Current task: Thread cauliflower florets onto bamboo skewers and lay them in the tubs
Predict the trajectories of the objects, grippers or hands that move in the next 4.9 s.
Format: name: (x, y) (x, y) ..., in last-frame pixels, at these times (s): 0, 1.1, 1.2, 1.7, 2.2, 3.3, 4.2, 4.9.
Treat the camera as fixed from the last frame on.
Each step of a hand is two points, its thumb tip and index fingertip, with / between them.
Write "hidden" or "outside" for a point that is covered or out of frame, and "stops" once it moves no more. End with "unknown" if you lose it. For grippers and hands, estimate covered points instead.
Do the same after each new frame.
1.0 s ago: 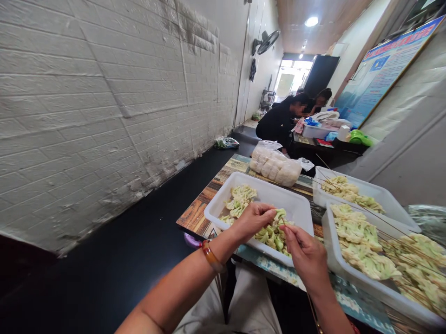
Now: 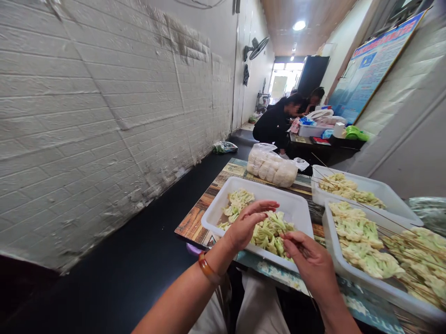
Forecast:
bamboo skewer: (300, 271) (296, 261) (297, 270) (305, 271) (307, 269) (310, 264) (295, 262) (295, 264)
small cauliflower floret: (280, 228) (277, 223) (277, 223) (286, 221) (287, 219) (289, 215) (282, 223) (282, 223)
left hand: (267, 218)/(277, 206) (277, 211)/(275, 221) (279, 214)/(273, 225) (279, 214)/(281, 214) (269, 227)/(270, 228) (275, 212)/(271, 212) (267, 207)/(266, 212) (269, 210)/(268, 212)
right hand: (284, 242)/(280, 237) (283, 230)/(274, 234) (283, 232)/(275, 234) (291, 230)/(283, 231) unknown

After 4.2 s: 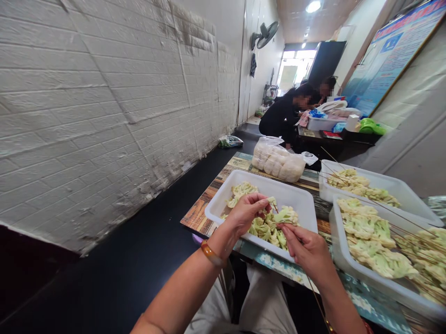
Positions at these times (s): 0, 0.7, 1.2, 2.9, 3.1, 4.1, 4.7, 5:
bamboo skewer: (298, 256) (298, 258) (299, 258) (306, 254) (311, 249) (311, 253) (298, 255) (297, 256)
small cauliflower floret: (286, 217) (286, 217) (287, 217) (296, 207) (303, 205) (298, 207) (286, 220) (285, 220)
pale cauliflower floret: (271, 202) (272, 204) (276, 208) (292, 202) (304, 200) (298, 202) (283, 210) (282, 211)
green-stemmed cauliflower floret: hidden hidden hidden hidden hidden (278, 205) (268, 199) (269, 200)
left hand: (271, 200)/(269, 206) (273, 203)/(272, 206) (275, 206)/(273, 212) (274, 201)/(277, 200) (275, 215)/(276, 218) (280, 207)/(274, 206) (270, 198)/(268, 203) (269, 199)/(269, 205)
right hand: (283, 229)/(275, 230) (283, 229)/(276, 232) (284, 229)/(276, 231) (297, 223)/(290, 221) (306, 221)/(296, 217) (304, 223)/(292, 221) (287, 230)/(276, 234) (285, 229)/(276, 232)

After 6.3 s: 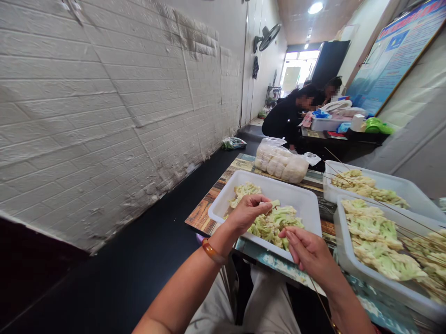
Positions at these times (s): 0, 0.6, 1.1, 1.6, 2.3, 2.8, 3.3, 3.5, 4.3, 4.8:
bamboo skewer: (301, 259) (302, 259) (299, 256) (298, 256) (306, 261) (303, 256) (305, 259) (311, 258) (317, 250) (315, 252)
small cauliflower floret: (290, 223) (289, 222) (284, 215) (282, 209) (291, 216) (291, 214) (290, 215) (302, 213) (316, 213) (313, 211)
pale cauliflower floret: (286, 213) (287, 212) (284, 209) (282, 204) (290, 210) (290, 209) (291, 209) (300, 207) (315, 207) (312, 206)
green-stemmed cauliflower floret: (275, 205) (277, 209) (276, 209) (273, 209) (283, 214) (281, 212) (283, 207) (297, 201) (310, 203) (307, 202)
left hand: (275, 205)/(273, 211) (278, 209)/(275, 214) (277, 205)/(277, 207) (277, 202)/(275, 203) (288, 206)/(281, 209) (278, 198)/(282, 203) (269, 191)/(276, 197) (271, 190)/(274, 195) (264, 217)/(263, 221) (281, 198)/(278, 190)
right hand: (288, 232)/(279, 239) (287, 231)/(281, 239) (284, 229)/(279, 226) (283, 228)/(279, 235) (292, 226)/(285, 231) (291, 224)/(287, 235) (293, 225)/(290, 224) (303, 221)/(298, 225) (312, 221)/(304, 221) (310, 220)/(301, 225)

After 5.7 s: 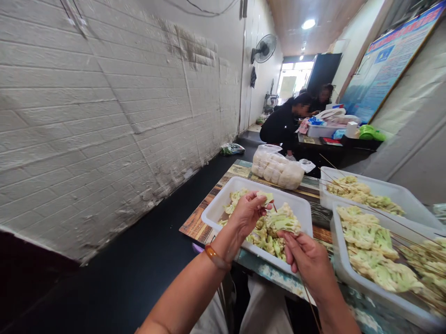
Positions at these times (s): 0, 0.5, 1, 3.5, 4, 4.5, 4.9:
large cauliflower floret: (265, 198) (264, 201) (263, 202) (265, 206) (264, 208) stops
left hand: (270, 197)/(264, 198) (268, 199)/(264, 200) (267, 201)/(262, 200) (267, 204)/(267, 200) (267, 203)/(268, 209) (271, 210)/(271, 214) (270, 207)/(276, 210)

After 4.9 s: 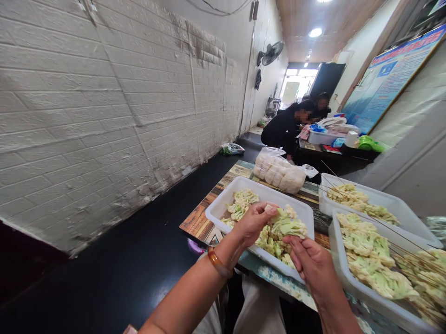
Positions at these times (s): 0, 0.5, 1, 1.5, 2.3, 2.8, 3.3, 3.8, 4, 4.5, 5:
bamboo skewer: (301, 269) (303, 266) (302, 258) (303, 257) (299, 266) (297, 265) (296, 267) (296, 267) (296, 267) (296, 265) (299, 260)
large cauliflower floret: (273, 211) (285, 210) (284, 213) (282, 218) (269, 208) (267, 208) (267, 212) (269, 212) (270, 212) (272, 210) (282, 213)
left hand: (277, 208)/(281, 212) (267, 199)/(279, 208) (268, 198)/(278, 204) (279, 211)/(284, 196) (274, 206)/(272, 212) (273, 206)/(268, 212) (272, 209)/(266, 214) (276, 211)/(271, 219) (276, 212)/(272, 219) (271, 207)/(279, 213) (262, 195)/(273, 201)
right hand: (290, 238)/(282, 243) (295, 238)/(287, 238) (288, 243)/(283, 243) (291, 242)/(284, 252) (287, 240)/(279, 240) (286, 241)/(279, 243) (285, 241)/(279, 246) (285, 241)/(278, 243) (284, 240)/(279, 245) stops

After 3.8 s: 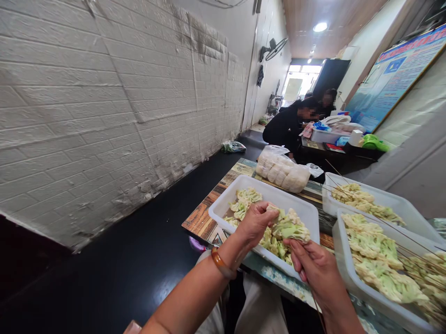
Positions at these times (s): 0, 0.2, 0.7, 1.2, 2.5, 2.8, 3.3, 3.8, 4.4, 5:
bamboo skewer: (302, 269) (302, 269) (303, 267) (306, 262) (310, 271) (306, 269) (304, 267) (301, 263) (301, 265) (297, 260)
small cauliflower floret: (293, 233) (293, 232) (295, 230) (294, 234) (301, 234) (296, 232) (294, 231) (288, 222) (288, 227) (286, 227)
large cauliflower floret: (275, 212) (276, 213) (279, 210) (288, 213) (287, 212) (280, 212) (278, 213) (280, 206) (280, 210) (276, 212)
left hand: (282, 212)/(276, 219) (282, 212)/(278, 219) (278, 208)/(285, 213) (268, 194)/(279, 201) (287, 214)/(288, 206) (285, 214)/(284, 214) (284, 215)/(277, 219) (265, 195)/(271, 205) (263, 194)/(271, 206) (280, 206)/(277, 211)

